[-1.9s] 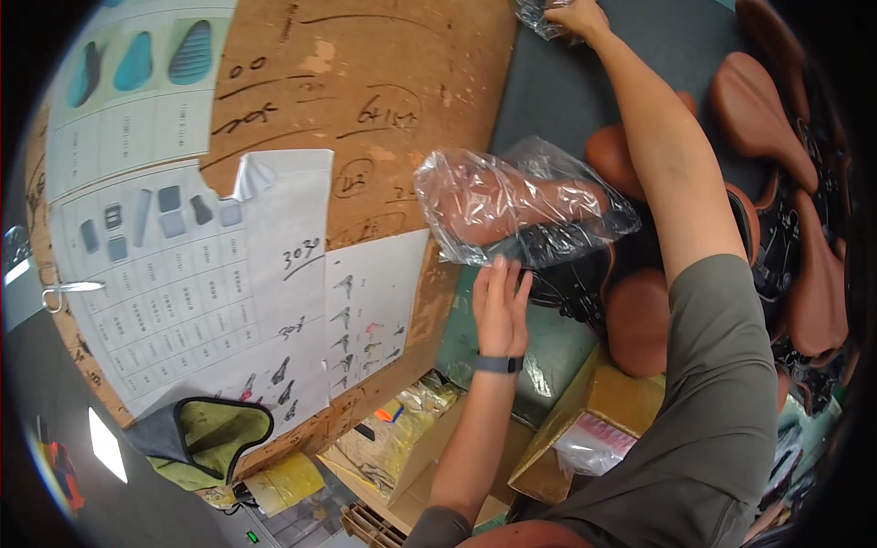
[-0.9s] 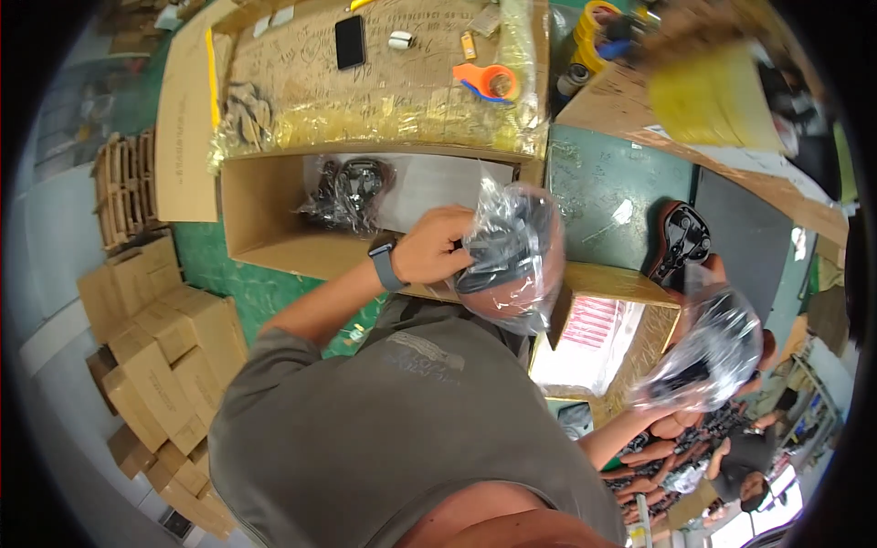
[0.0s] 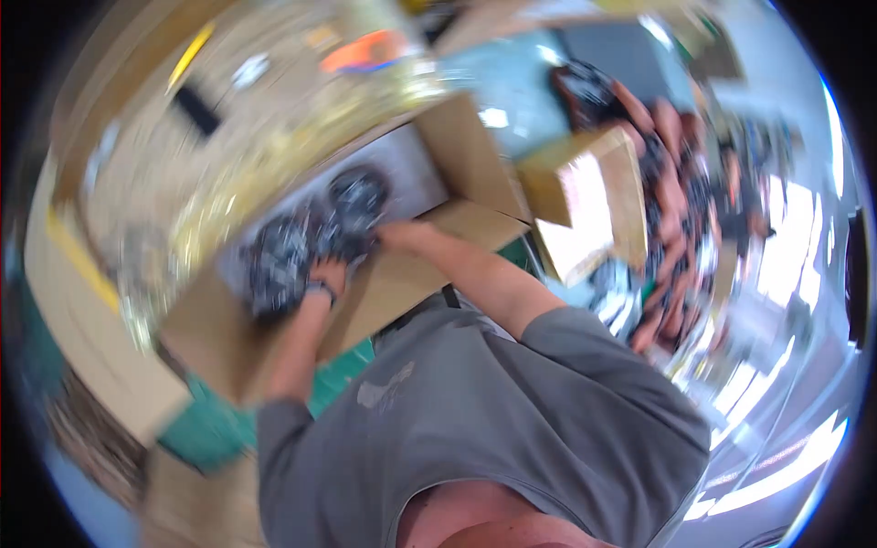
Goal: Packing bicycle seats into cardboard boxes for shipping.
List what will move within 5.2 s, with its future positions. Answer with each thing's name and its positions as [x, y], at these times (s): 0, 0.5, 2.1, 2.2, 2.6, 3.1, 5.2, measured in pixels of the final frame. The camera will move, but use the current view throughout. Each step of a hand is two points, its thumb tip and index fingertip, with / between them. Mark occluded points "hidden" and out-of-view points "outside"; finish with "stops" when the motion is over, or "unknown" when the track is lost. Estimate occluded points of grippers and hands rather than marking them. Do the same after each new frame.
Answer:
brown bicycle seat: hidden [640, 229] [602, 297] [598, 295] [610, 304] [638, 253] [509, 91]
brown bicycle seat: hidden [646, 245] [646, 245] [646, 245] [646, 245] [646, 245] [616, 248]
clear plastic bag: hidden hidden [549, 195] [550, 192] [586, 204] [605, 212] [517, 91]
left hand: [338, 281]/[337, 267] [560, 253]/[562, 239] [558, 221]/[550, 223] [559, 224]/[550, 223] [591, 235]/[585, 234] [607, 176]/[609, 179] [599, 229]/[595, 231]
right hand: [380, 254]/[373, 246] [585, 282]/[592, 275] [585, 307]/[587, 310] [578, 315]/[578, 318] [589, 318]/[581, 309] [632, 275]/[625, 263] [621, 279]/[619, 268]

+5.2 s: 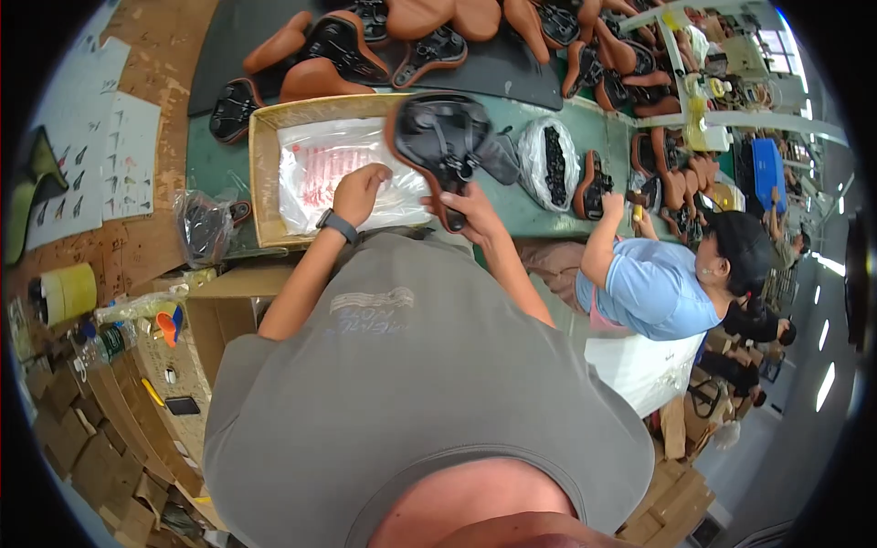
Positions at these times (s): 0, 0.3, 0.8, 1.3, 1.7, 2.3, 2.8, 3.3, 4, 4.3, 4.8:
brown bicycle seat: [438, 144] [406, 123] [380, 135] [194, 172] [209, 153] [209, 153] [209, 153] hidden hidden hidden hidden
brown bicycle seat: [432, 52] [432, 52] [432, 52] [431, 60] [484, 106] [416, 155] [337, 168] [175, 159] [185, 176] [210, 147] [210, 147]
brown bicycle seat: [234, 110] [234, 110] [234, 110] [234, 110] [234, 110] [234, 110] [234, 110] [239, 102] [247, 87] [341, 94] [483, 229]
clear plastic bag: [349, 174] [343, 181] [366, 136] [193, 183] [209, 150] [209, 150] [209, 150] hidden hidden hidden hidden
clear plastic bag: hidden hidden hidden [356, 155] [350, 175] [333, 175] [276, 195] [177, 173] [187, 180] [208, 152] [208, 152]
left hand: [380, 172]/[387, 173] [262, 200]/[268, 194] [310, 123]/[316, 111] [242, 172]/[224, 171] [414, 171]/[405, 173] [379, 181]/[387, 181] [253, 163]/[264, 154] [159, 234]/[166, 225] [226, 211]/[197, 214] [353, 178]/[348, 170] [408, 169]/[397, 171]
right hand: [442, 195]/[443, 175] [412, 171]/[399, 164] [425, 131]/[413, 127] [416, 74]/[419, 77] [498, 128]/[496, 124] [417, 203]/[420, 177] [376, 202]/[364, 138] [256, 103]/[261, 85] [253, 102]/[262, 100] [385, 159]/[372, 115] [475, 262]/[506, 243]

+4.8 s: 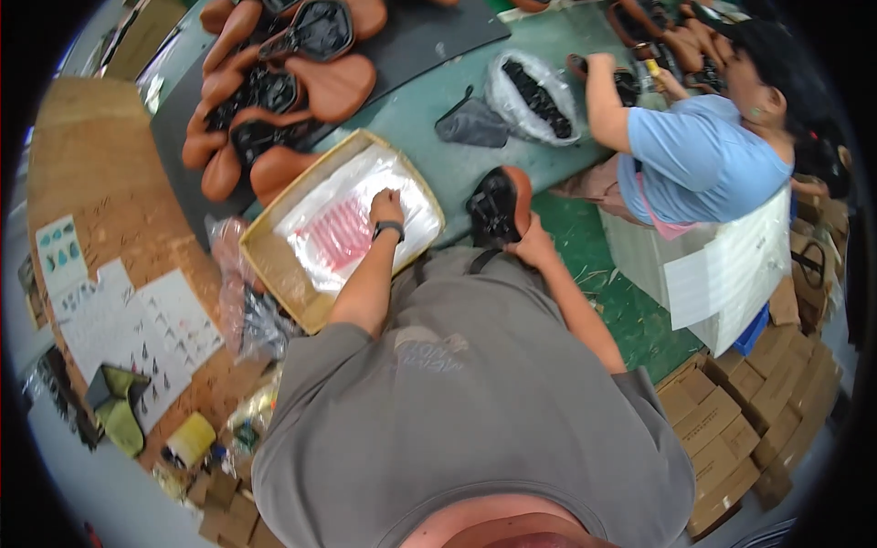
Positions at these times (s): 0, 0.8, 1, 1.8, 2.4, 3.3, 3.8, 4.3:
brown bicycle seat: [500, 208] [433, 168] [357, 193] [348, 165] [207, 223] stops
brown bicycle seat: hidden hidden hidden hidden [347, 83] [476, 149] [502, 180] [496, 176]
clear plastic bag: [356, 222] [356, 223] [342, 256] [311, 258] [205, 239] [198, 225] stops
left hand: [402, 191]/[395, 197] [359, 226]/[368, 227] [375, 241]/[383, 238] [237, 229]/[247, 220] [183, 305]/[188, 303] [397, 200]/[392, 202] [370, 228]/[369, 221] [373, 234]/[375, 235]
right hand: [506, 247]/[530, 209] [478, 210]/[457, 186] [410, 225]/[390, 213] [371, 202]/[336, 160] [343, 83]/[381, 57] [446, 163]/[448, 135] [524, 204]/[535, 184] [514, 226]/[498, 197]

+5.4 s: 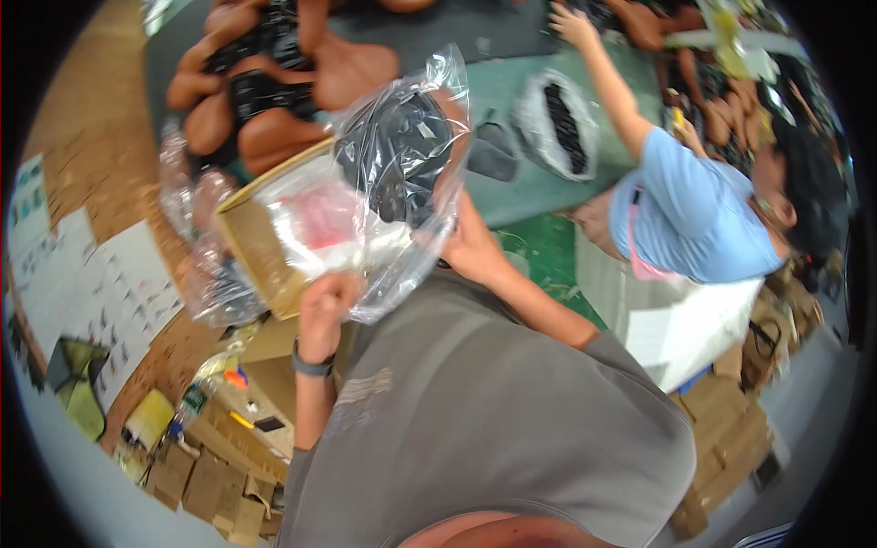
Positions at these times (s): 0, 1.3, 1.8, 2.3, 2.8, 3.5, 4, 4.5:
brown bicycle seat: [401, 151] [186, 240] [186, 240] [186, 240] [186, 240] hidden hidden hidden
brown bicycle seat: [351, 70] [497, 186] [496, 229] [409, 195] [384, 186] [197, 200] [196, 235] [198, 232]
brown bicycle seat: [278, 138] [278, 138] [278, 138] [278, 138] [278, 138] [278, 138] [257, 157] [488, 153]
clear plastic bag: [401, 185] [186, 246] [186, 246] [186, 246] [186, 246] hidden hidden hidden
clear plastic bag: hidden [333, 211] [333, 211] [329, 220] [332, 269] [197, 223] [199, 247] [201, 244]
left hand: [349, 309]/[356, 272] [410, 197]/[402, 196] [363, 201]/[366, 199] [361, 247]/[362, 248] [253, 308]/[262, 299] [194, 305]/[202, 297] [251, 298]/[230, 303] [403, 205]/[394, 201]
right hand: [408, 247]/[422, 179] [513, 224]/[530, 198] [502, 259]/[507, 245] [442, 270]/[431, 229] [406, 269]/[393, 245] [304, 145]/[312, 114] [292, 149]/[278, 118] [522, 190]/[502, 171]

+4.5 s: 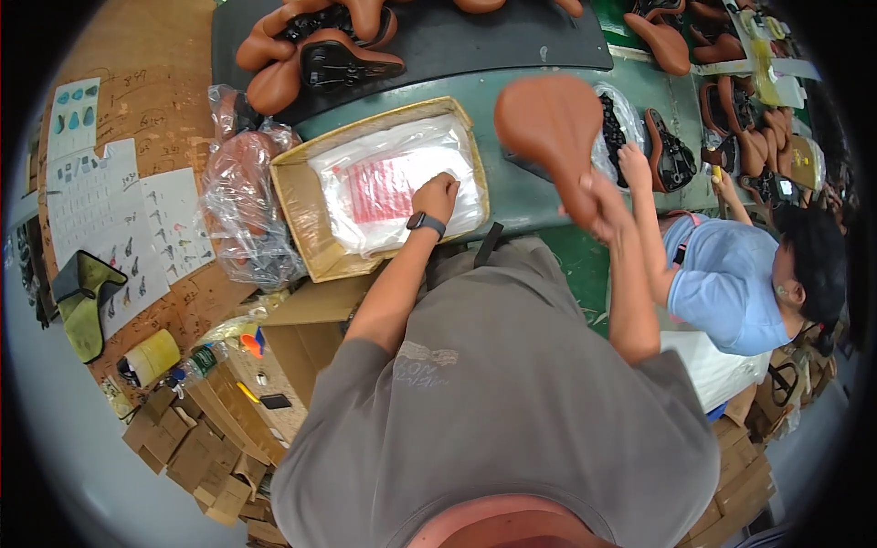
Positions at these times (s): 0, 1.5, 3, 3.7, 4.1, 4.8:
brown bicycle seat: [554, 134] [369, 182] [199, 191] stops
brown bicycle seat: [343, 64] [343, 64] [584, 179] [564, 226] [501, 194] [428, 184]
clear plastic bag: [393, 185] [335, 205] [199, 196] stops
clear plastic bag: hidden hidden [415, 196] [388, 186] [384, 195] [358, 218]
left hand: [458, 187]/[449, 183] [288, 188]/[294, 179] [597, 137]/[594, 91] [449, 178]/[446, 183] [409, 198]/[417, 197] [315, 201]/[327, 196]
right hand: [580, 176]/[562, 160] [417, 217]/[407, 156] [618, 217]/[535, 228] [564, 254]/[575, 245] [497, 261]/[498, 234] [442, 266]/[438, 219]

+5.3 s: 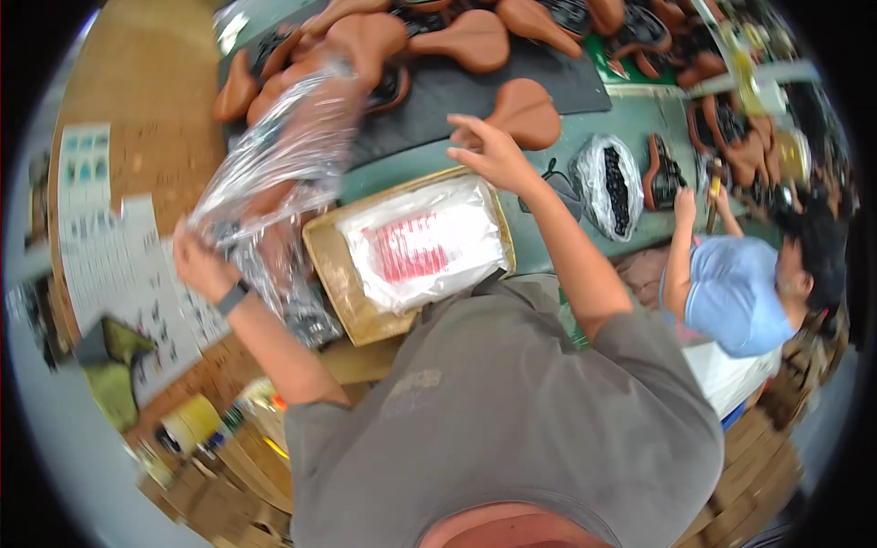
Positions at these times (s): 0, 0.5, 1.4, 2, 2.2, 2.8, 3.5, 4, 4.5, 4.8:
brown bicycle seat: [308, 126] [285, 216] [275, 243] stops
brown bicycle seat: [521, 115] [528, 169] [546, 234] [504, 210] [485, 234] [258, 161] [216, 185] [216, 185] [216, 185] hidden
brown bicycle seat: [370, 41] [370, 41] [370, 41] [370, 41] [370, 41] [370, 41] [423, 77] [569, 276] [495, 258] [463, 236]
clear plastic bag: [285, 148] [277, 226] [275, 254] stops
clear plastic bag: [418, 247] [418, 247] [424, 236] [423, 254] [404, 274] [274, 169] [219, 183] [219, 183] [219, 183] hidden
clear plastic bag: hidden hidden hidden hidden hidden [396, 248] [404, 246] [417, 245] [410, 307] [404, 329]
left hand: [192, 233]/[192, 220] [327, 230]/[307, 223] [435, 237]/[442, 238] [357, 283]/[365, 278] [367, 266]/[379, 259] [279, 222]/[279, 210] [445, 237]/[442, 229] [471, 226]/[472, 228] [445, 293]/[447, 286] [366, 318]/[369, 308]
right hand: [457, 161]/[448, 132] [516, 153]/[529, 134] [549, 300]/[551, 259] [518, 270]/[505, 263] [511, 308]/[498, 263] [398, 185]/[385, 144] [460, 114]/[459, 93] [564, 297]/[569, 284] [509, 311]/[497, 291] [486, 279]/[471, 268]

